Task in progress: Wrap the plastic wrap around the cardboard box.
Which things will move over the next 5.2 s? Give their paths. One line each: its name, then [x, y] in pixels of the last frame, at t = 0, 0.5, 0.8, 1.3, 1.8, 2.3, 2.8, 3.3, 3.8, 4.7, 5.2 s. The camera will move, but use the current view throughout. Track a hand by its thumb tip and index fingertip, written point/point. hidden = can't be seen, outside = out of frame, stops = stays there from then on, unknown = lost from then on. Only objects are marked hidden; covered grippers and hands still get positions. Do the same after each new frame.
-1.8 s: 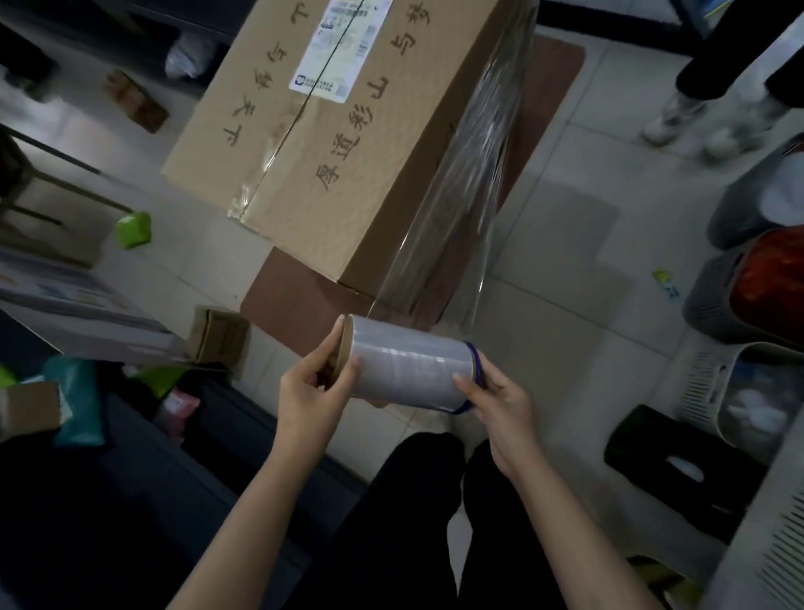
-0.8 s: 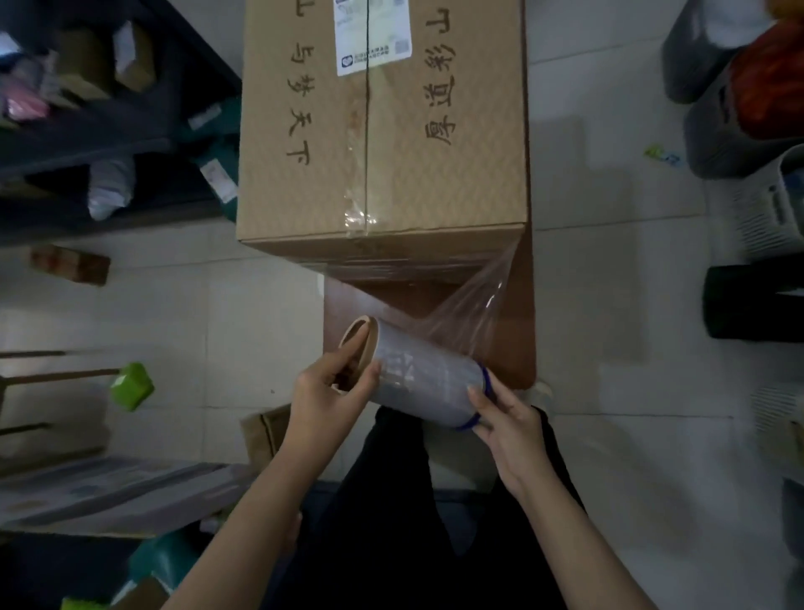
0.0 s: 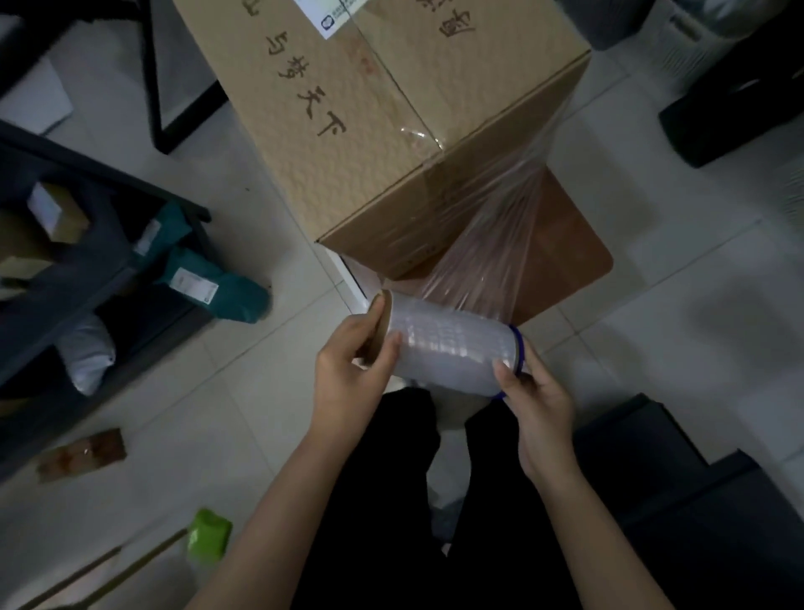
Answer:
roll of clear plastic wrap: [447, 345] [332, 343] [295, 342] [222, 293] [187, 250] [150, 172] [147, 99] [105, 1] outside outside outside
left hand: [398, 333]/[387, 293] [280, 307]/[288, 269] [250, 305]/[257, 266] [186, 247]/[201, 210] [167, 202]/[194, 175] [140, 124]/[171, 107] [132, 40]/[168, 36] outside outside outside outside
right hand: [493, 365]/[505, 334] [367, 379]/[409, 360] [323, 383]/[371, 367] [234, 340]/[281, 338] [185, 293]/[228, 305] [142, 203]/[173, 226] [131, 124]/[169, 164] [86, 28]/[130, 76] outside/[175, 12] outside outside

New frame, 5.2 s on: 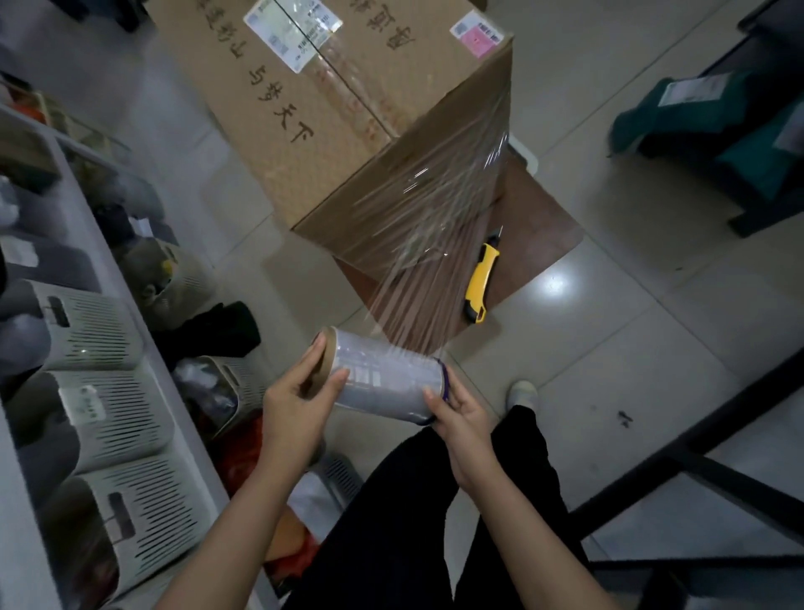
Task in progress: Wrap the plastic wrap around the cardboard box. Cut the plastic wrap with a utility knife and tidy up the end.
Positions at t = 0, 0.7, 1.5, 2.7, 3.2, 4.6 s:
roll of clear plastic wrap: [383, 376] [316, 337] [313, 337] [313, 348] [315, 347] [306, 336]
yellow and black utility knife: [481, 279] [481, 279] [520, 314] [339, 333] [341, 337] [456, 291]
left hand: [347, 370]/[328, 334] [284, 324]/[291, 322] [283, 305]/[292, 306] [281, 306]/[291, 313] [284, 301]/[294, 311] [281, 288]/[284, 300]
right hand: [421, 392]/[430, 363] [428, 324]/[445, 319] [509, 298]/[513, 306] [349, 358]/[349, 344] [359, 386]/[355, 354] [463, 312]/[470, 281]

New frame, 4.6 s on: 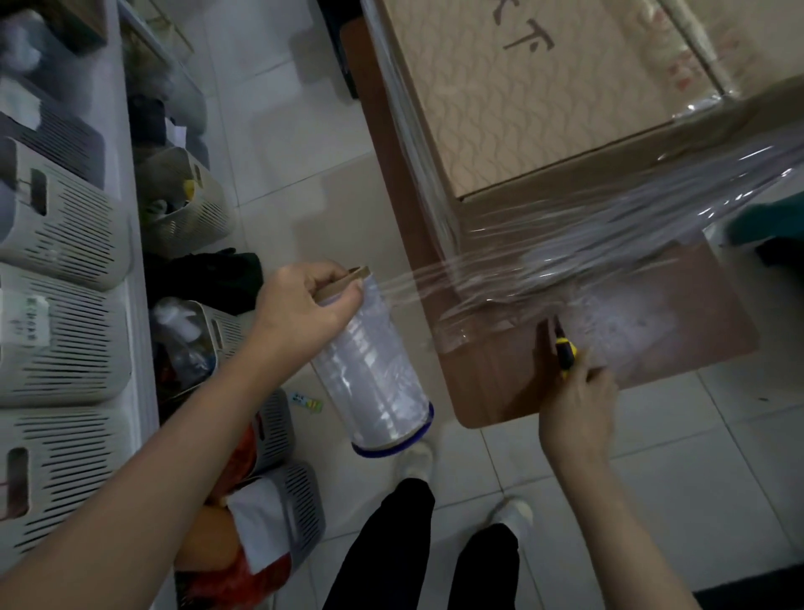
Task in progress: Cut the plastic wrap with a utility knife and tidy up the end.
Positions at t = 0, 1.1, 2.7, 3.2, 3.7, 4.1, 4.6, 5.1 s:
roll of clear plastic wrap: [372, 365] [372, 385] hidden hidden [522, 362] stops
yellow and black utility knife: [568, 357] [560, 411] stops
left hand: [360, 279]/[358, 298] [357, 301]/[359, 320] unknown
right hand: [567, 389]/[592, 351] [388, 352]/[392, 328] [365, 345]/[366, 336] [358, 326]/[371, 327] [364, 315]/[385, 319] [372, 316]/[380, 309] [380, 335]/[410, 298] [433, 327]/[463, 274]

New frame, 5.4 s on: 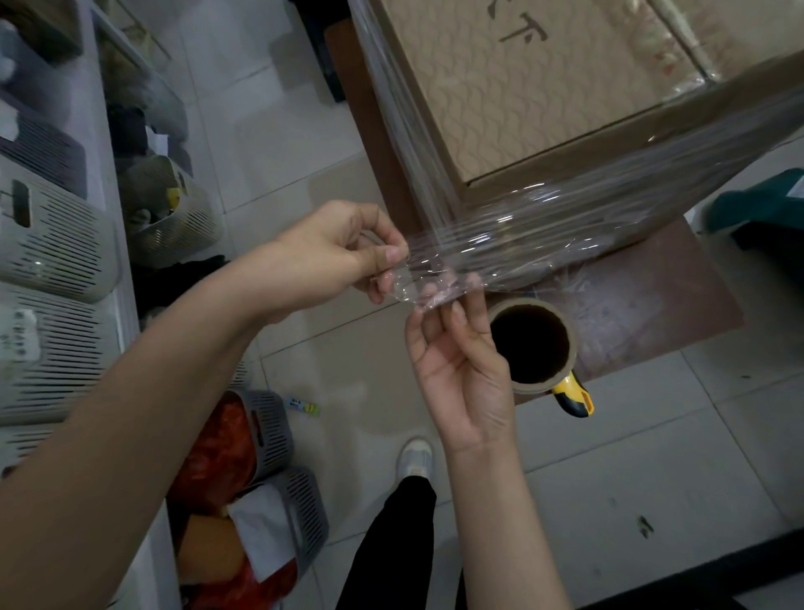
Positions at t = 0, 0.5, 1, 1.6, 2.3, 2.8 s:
left hand: [401, 253]/[402, 260] [392, 232]/[396, 237] [395, 197]/[398, 199] [397, 194]/[399, 194] [416, 142]/[394, 140] [430, 127]/[367, 126]
right hand: [445, 310]/[461, 271] [448, 309]/[448, 298] [412, 314]/[440, 287] [422, 303]/[422, 297] [411, 243]/[413, 239] [440, 227]/[418, 234]

